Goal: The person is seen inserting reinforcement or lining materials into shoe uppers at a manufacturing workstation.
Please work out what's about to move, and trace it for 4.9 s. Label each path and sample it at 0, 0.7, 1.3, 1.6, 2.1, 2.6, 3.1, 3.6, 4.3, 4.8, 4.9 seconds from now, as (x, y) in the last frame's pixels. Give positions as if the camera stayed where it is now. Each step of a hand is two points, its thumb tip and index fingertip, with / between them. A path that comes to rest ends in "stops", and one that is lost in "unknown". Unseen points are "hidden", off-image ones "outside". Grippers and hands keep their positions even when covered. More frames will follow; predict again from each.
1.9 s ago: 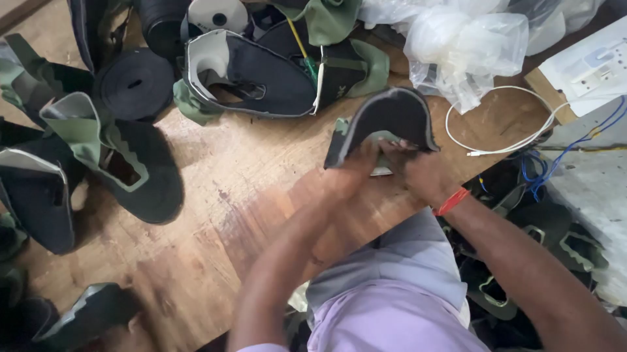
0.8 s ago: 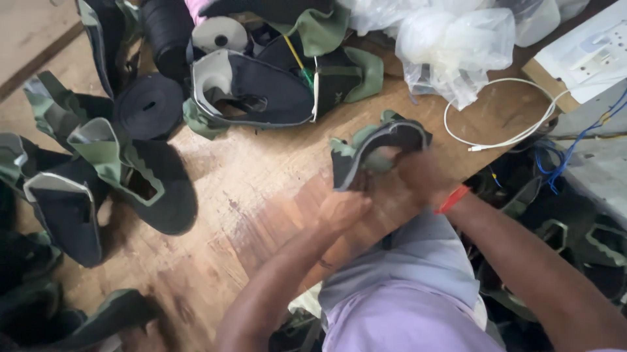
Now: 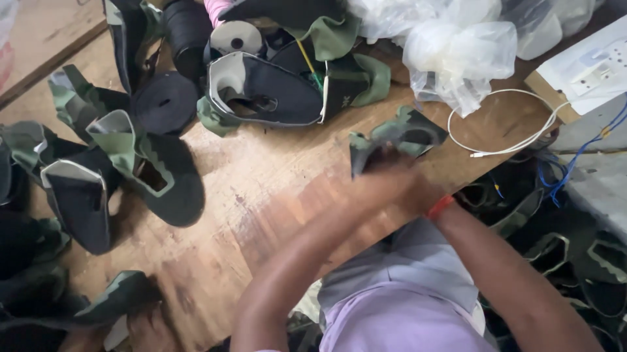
black and green shoe upper: (394, 139) (368, 146) (357, 140) (355, 142) (349, 139) (358, 155) (352, 157) (358, 163) (351, 154) (368, 151) (360, 151)
left hand: (365, 159)/(367, 146) (359, 174)/(364, 163) (366, 157)/(363, 146) (364, 157)/(366, 139) (346, 149)/(349, 142) (360, 159)/(361, 139) (362, 149)/(360, 136) (357, 160)/(353, 144) (351, 174)/(354, 151) (370, 196)/(371, 173) (376, 198)/(376, 174)
right hand: (380, 176)/(375, 158) (372, 162)/(368, 144) (379, 149)/(376, 141) (373, 154)/(371, 142) (369, 159)/(369, 148) (377, 164)/(371, 150) (379, 166)/(378, 156) (398, 184)/(386, 171) (364, 202)/(363, 168) (367, 171)/(362, 158) (367, 184)/(355, 171)

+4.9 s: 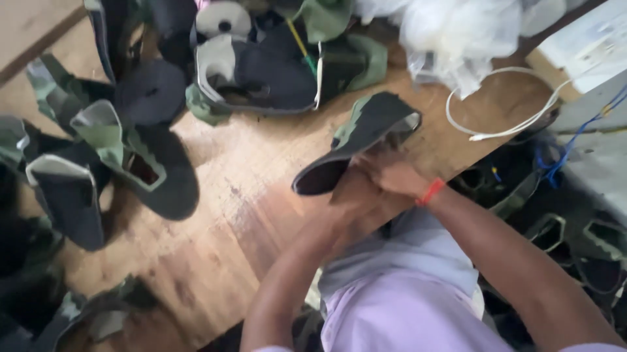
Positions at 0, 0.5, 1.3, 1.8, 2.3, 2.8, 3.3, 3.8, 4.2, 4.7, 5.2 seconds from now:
black and green shoe upper: (360, 139) (353, 133) (383, 122) (381, 124) (382, 126) (385, 136) (385, 134) (399, 124) (404, 128) (394, 123) (395, 119)
left hand: (376, 187)/(377, 162) (378, 162)/(371, 136) (344, 144)/(347, 130) (350, 125)/(360, 116) (346, 130)/(353, 115) (349, 148)/(356, 137) (358, 149)/(354, 147) (359, 146)/(356, 139) (361, 152)/(360, 146) (351, 157)/(348, 153) (354, 158)/(358, 149)
right hand: (367, 173)/(355, 159) (390, 132)/(384, 120) (373, 144)/(367, 126) (373, 147)/(371, 136) (362, 136)/(363, 123) (369, 126)/(372, 126) (368, 145)/(357, 121) (390, 141)/(380, 126) (381, 139)/(375, 124) (374, 129)/(362, 115) (378, 129)/(373, 121)

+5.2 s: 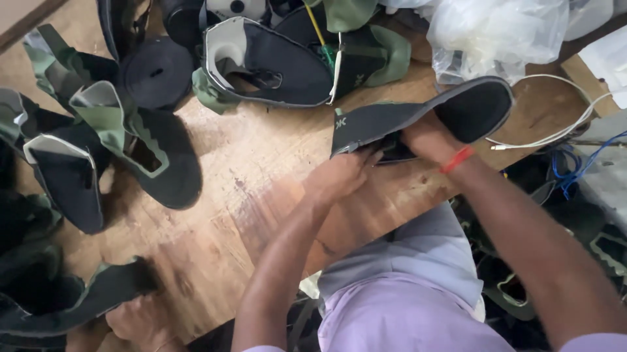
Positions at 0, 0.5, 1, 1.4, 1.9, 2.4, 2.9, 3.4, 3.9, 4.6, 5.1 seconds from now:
black and green shoe upper: (419, 117) (425, 129) (424, 137) (425, 129) (423, 141) (421, 139) (553, 183) hidden hidden hidden hidden
black and green shoe upper: (142, 149) (142, 149) (142, 149) (142, 149) (142, 149) (142, 149) (142, 149) (141, 127) (337, 168) (414, 186) (403, 189)
left hand: (374, 157)/(378, 147) (373, 166)/(381, 148) (394, 183)/(384, 145) (411, 193)/(403, 149) (404, 212)/(397, 164) (378, 175)/(382, 144) (470, 197)/(471, 152) (176, 133)/(140, 131) (367, 178)/(353, 186) (315, 113)/(298, 85) (320, 121)/(295, 81)
right hand: (399, 127)/(393, 117) (414, 143)/(402, 120) (412, 160)/(406, 143) (406, 152)/(390, 133) (394, 162)/(377, 142) (368, 177)/(361, 162) (366, 212)/(356, 197) (367, 191)/(361, 173) (397, 177)/(406, 141) (446, 160)/(448, 122) (431, 158)/(436, 117)

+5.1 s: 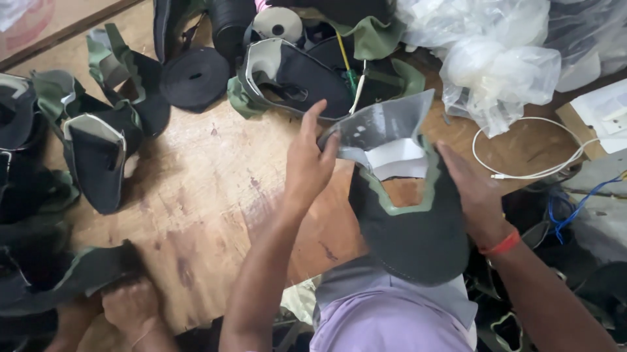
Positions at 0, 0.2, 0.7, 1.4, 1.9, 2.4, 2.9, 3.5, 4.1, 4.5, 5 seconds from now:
black and green shoe upper: (407, 196) (390, 159) (364, 146) (396, 136) (399, 141) (376, 162) (380, 170) (297, 122) (269, 62) stops
black and green shoe upper with white edge: (99, 156) (99, 156) (99, 156) (99, 156) (99, 156) (99, 156) (99, 156) (99, 156) (99, 156) (99, 156) (118, 149)
left hand: (338, 136)/(322, 99) (331, 156)/(328, 152) (370, 185)/(376, 175) (373, 177)/(376, 165) (381, 185)/(383, 158) (376, 180)/(378, 161) (377, 237)/(391, 214) (237, 138)/(244, 128) (255, 108)/(219, 89) (173, 131)/(163, 123) (142, 119)/(135, 123)
right hand: (435, 181)/(442, 144) (434, 167)/(427, 145) (370, 204)/(362, 195) (393, 164)/(395, 148) (409, 170)/(404, 158) (397, 215)/(389, 208) (416, 195)/(426, 170) (419, 189)/(419, 180) (416, 185)/(416, 179) (405, 188)/(409, 182) (401, 184)/(406, 177)

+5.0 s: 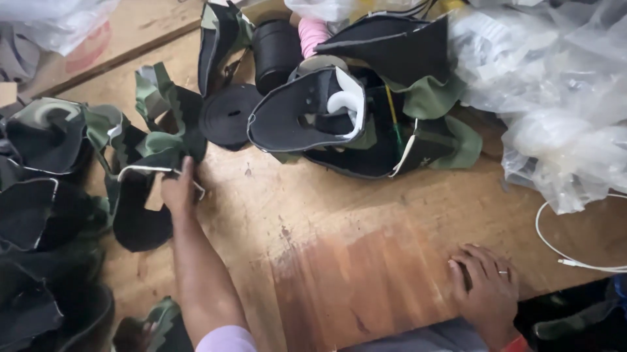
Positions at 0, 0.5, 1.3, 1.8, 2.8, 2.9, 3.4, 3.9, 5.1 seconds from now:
black and green shoe upper with white edge: (155, 196) (267, 212) (472, 316) (485, 308) (468, 220) (472, 221) (462, 229) (441, 236) (468, 233)
left hand: (180, 158)/(172, 160) (267, 251)/(259, 234) (425, 320)/(431, 287) outside (432, 261)/(434, 233) (430, 244)/(436, 231) (437, 262)/(428, 241) (440, 272)/(437, 250) (456, 261)/(456, 239)
right hand: (453, 263)/(458, 255) (458, 267)/(464, 257) outside (581, 278)/(542, 273) (473, 243)/(463, 223) (473, 246)/(460, 223) (454, 251)/(460, 238) (429, 267)/(430, 266) (455, 238)/(443, 230)

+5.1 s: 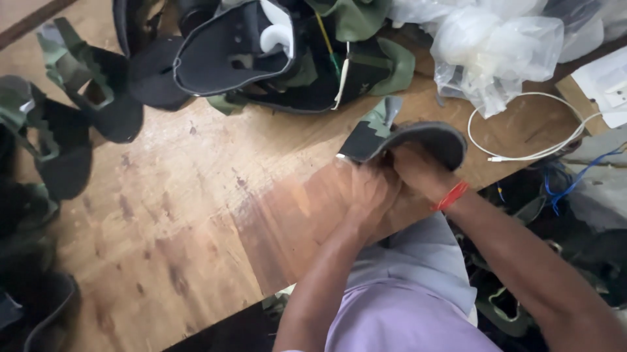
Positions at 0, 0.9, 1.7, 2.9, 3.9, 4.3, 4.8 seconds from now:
black and green shoe upper with white edge: (400, 139) (410, 132) (381, 129) (385, 132) (389, 136) (391, 130) (340, 135)
left hand: (394, 169)/(392, 149) (380, 153)/(388, 146) (375, 161)/(372, 132) (376, 156)/(380, 140) (369, 192)/(364, 190) (369, 180)/(377, 166) (343, 143)/(347, 127)
right hand: (393, 151)/(382, 147) (399, 170)/(385, 149) (399, 170)/(398, 163) (397, 166)/(389, 146) (408, 170)/(410, 167) (410, 160)/(404, 150) (366, 169)/(364, 146)

